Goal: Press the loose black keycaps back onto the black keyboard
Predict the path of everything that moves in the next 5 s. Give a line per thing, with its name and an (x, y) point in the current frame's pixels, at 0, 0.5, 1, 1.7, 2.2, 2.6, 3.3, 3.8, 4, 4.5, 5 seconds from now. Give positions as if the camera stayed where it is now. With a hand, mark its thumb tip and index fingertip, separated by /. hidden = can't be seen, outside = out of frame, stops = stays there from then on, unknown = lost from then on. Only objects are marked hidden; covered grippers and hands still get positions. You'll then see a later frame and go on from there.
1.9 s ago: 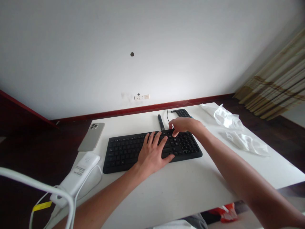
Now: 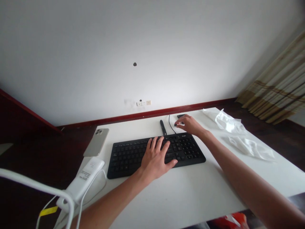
black keycap: (176, 125) (175, 125) (172, 132) (171, 138) (171, 139) (172, 140) (172, 141) hidden hidden hidden hidden
black keycap: hidden hidden hidden hidden hidden hidden hidden (181, 126) (181, 125) (181, 126) (174, 127)
right hand: (177, 125)/(175, 125) (176, 126)/(174, 124) (174, 132)/(172, 130) (173, 136)/(169, 138) (173, 137)/(170, 139) (172, 140)/(171, 136) (172, 139)/(170, 136) (180, 124)/(178, 122) (184, 124)/(181, 122) (181, 127)/(180, 125) (176, 127)/(174, 127)

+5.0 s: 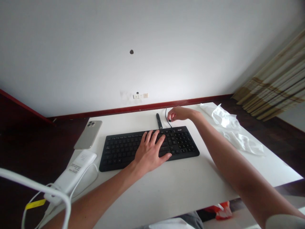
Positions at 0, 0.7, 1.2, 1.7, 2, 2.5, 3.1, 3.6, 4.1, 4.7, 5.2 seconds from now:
black keycap: (170, 120) (172, 120) (172, 121) (168, 121) (175, 119) (173, 120) (172, 122) (174, 122) (170, 130) stops
right hand: (172, 121)/(170, 120) (174, 122)/(174, 119) (175, 123)/(171, 120) (168, 121)/(169, 121) (175, 119)/(176, 117) (175, 122)/(174, 119) (173, 121)/(173, 122) (176, 121)/(173, 122) (173, 130)/(170, 130) stops

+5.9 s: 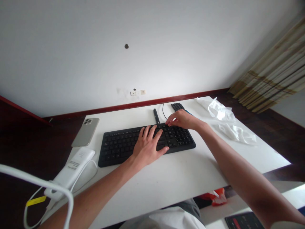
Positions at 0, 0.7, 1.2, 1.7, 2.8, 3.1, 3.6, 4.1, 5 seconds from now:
blue keycap puller tool: (190, 113) (190, 113) (190, 113) (190, 113) (190, 113) (190, 113) (190, 113) (193, 110) (195, 108)
left hand: (167, 147)/(163, 130) (168, 147)/(163, 130) (168, 147)/(163, 130) (168, 147)/(162, 131) (168, 147)/(162, 131) (168, 147)/(163, 130) (168, 147)/(166, 132) (169, 148)/(166, 132) (143, 156)/(140, 137)
right hand: (170, 124)/(167, 125) (170, 124)/(168, 127) (171, 124)/(169, 126) (167, 124)/(167, 124) (167, 125)/(168, 125) (167, 121)/(168, 124) (189, 107)/(189, 105) (193, 111)/(189, 109) (191, 109)/(188, 108)

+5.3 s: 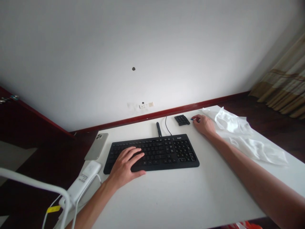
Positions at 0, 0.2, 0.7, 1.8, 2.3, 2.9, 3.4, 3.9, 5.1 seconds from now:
black keycap: hidden hidden hidden hidden hidden hidden (183, 122) (181, 130) (180, 157)
left hand: (144, 170)/(144, 154) (147, 169)/(150, 150) (150, 168)/(150, 146) (147, 163)/(150, 147) unknown
right hand: (194, 121)/(192, 119) (195, 120)/(192, 119) (194, 121)/(191, 119) (193, 121)/(191, 120) (193, 122)/(191, 121) (193, 122)/(191, 121) (186, 122)/(183, 122) (182, 130)/(182, 131) (184, 158)/(178, 157)

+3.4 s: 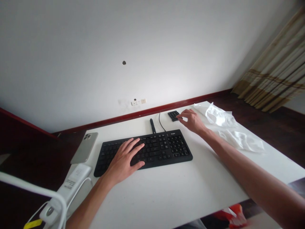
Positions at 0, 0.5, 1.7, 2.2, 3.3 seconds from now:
black keycap: (177, 118) (175, 126) (176, 153) (175, 155) (175, 156)
right hand: (180, 118)/(177, 118) (176, 126)/(176, 127) (179, 154)/(174, 153) (179, 155)/(173, 158) (177, 155)/(176, 161)

